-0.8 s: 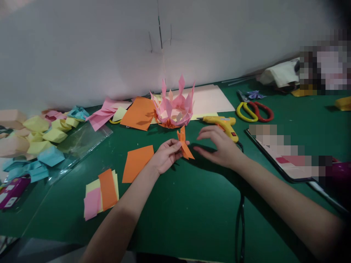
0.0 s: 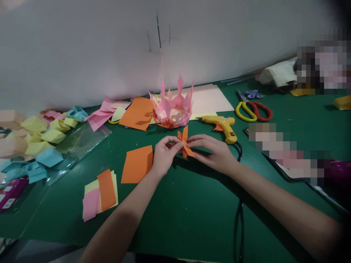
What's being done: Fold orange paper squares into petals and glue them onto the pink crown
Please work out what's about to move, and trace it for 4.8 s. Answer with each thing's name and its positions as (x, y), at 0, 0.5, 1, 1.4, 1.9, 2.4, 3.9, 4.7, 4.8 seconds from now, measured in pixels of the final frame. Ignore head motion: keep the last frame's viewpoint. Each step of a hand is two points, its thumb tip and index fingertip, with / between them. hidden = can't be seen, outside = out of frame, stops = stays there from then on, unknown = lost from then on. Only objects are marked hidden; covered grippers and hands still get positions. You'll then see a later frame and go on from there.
folded orange paper petal piece: (185, 144) (185, 144) (187, 145) (188, 145) (191, 149) stops
left hand: (186, 142)/(180, 144) (182, 142)/(181, 139) (183, 145)/(187, 145) (184, 144)/(186, 145) (185, 147)/(188, 148) (187, 147)/(189, 148) (189, 149)/(187, 144) (187, 147)/(187, 146) (186, 147)/(187, 146)
right hand: (192, 153)/(187, 149) (190, 152)/(186, 148) (191, 151)/(189, 147) (192, 142)/(192, 140) (192, 145)/(198, 141) (192, 145)/(191, 141) (190, 145)/(190, 148) stops

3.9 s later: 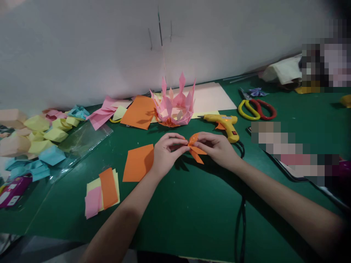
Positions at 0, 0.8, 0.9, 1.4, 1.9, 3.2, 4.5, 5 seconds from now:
left hand: (191, 148)/(189, 143) (188, 145)/(188, 145) (188, 145)/(189, 144) (188, 146)/(189, 146) (191, 148)/(185, 142) (188, 147)/(190, 148) (186, 148)/(181, 141) (186, 150)/(188, 147)
right hand: (192, 144)/(192, 146) (193, 145)/(191, 143) (193, 145)/(192, 144) (192, 145)/(191, 146) (191, 145)/(190, 144) (192, 144)/(191, 145) (191, 150)/(190, 147) (192, 153)/(189, 150)

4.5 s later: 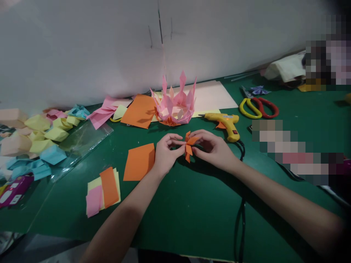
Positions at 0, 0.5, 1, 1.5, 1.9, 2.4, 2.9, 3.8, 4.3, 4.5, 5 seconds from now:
left hand: (186, 147)/(181, 140) (187, 149)/(188, 146) (187, 150)/(188, 148) (190, 146)/(191, 144) (192, 148)/(190, 147) (190, 146)/(192, 148) (189, 144)/(188, 144) (189, 146)/(191, 140) (189, 145)/(194, 140) stops
right hand: (192, 149)/(191, 146) (193, 152)/(189, 149) (193, 153)/(190, 150) (195, 149)/(192, 145) (195, 151)/(191, 148) (195, 149)/(191, 145) (195, 145)/(197, 143) (194, 143)/(195, 143) (192, 143)/(194, 142) (192, 143)/(191, 141) (192, 143)/(191, 143)

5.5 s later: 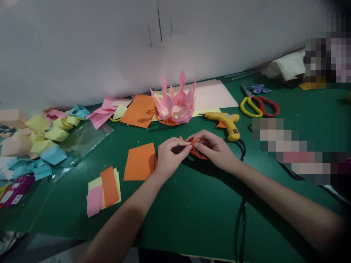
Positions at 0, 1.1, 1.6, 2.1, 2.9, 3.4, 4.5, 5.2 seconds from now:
folded orange paper petal piece: (194, 146) (193, 145) (192, 145) (193, 146) (190, 145) (184, 137) (183, 139) (186, 141)
left hand: (191, 147)/(192, 147) (190, 146)/(191, 146) (192, 146)/(191, 148) (190, 147)/(191, 148) (189, 142)/(186, 143) (185, 140)/(183, 135) (185, 143)/(189, 140) (193, 150)/(195, 143)
right hand: (193, 144)/(193, 145) (194, 144)/(194, 144) (194, 144)/(194, 147) (194, 144)/(193, 146) (191, 140)/(189, 138) (191, 141)/(189, 138) (191, 143)/(191, 142) (189, 147)/(190, 147)

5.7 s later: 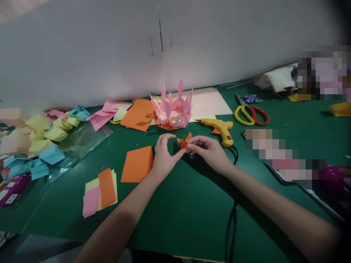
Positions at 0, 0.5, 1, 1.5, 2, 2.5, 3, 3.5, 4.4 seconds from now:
left hand: (183, 149)/(178, 138) (183, 148)/(183, 148) (180, 149)/(183, 147) (183, 147)/(183, 150) (182, 152)/(182, 153) (184, 151)/(184, 153) (186, 148)/(185, 150) (185, 147)/(185, 148) (184, 151)/(183, 153)
right hand: (187, 146)/(187, 146) (187, 146)/(188, 146) (189, 143)/(193, 141) (187, 147)/(192, 142) (185, 149)/(183, 145) (187, 147)/(188, 149) (187, 147)/(188, 145) (190, 148)/(183, 147) (184, 148)/(186, 149)

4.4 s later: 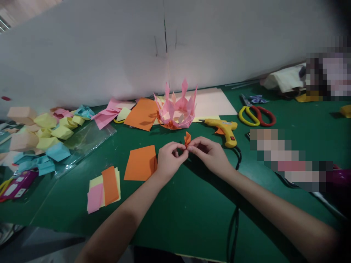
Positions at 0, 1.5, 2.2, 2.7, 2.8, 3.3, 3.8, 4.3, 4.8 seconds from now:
left hand: (187, 151)/(186, 152) (186, 150)/(185, 151) (187, 148)/(190, 142) (187, 146)/(187, 145) stops

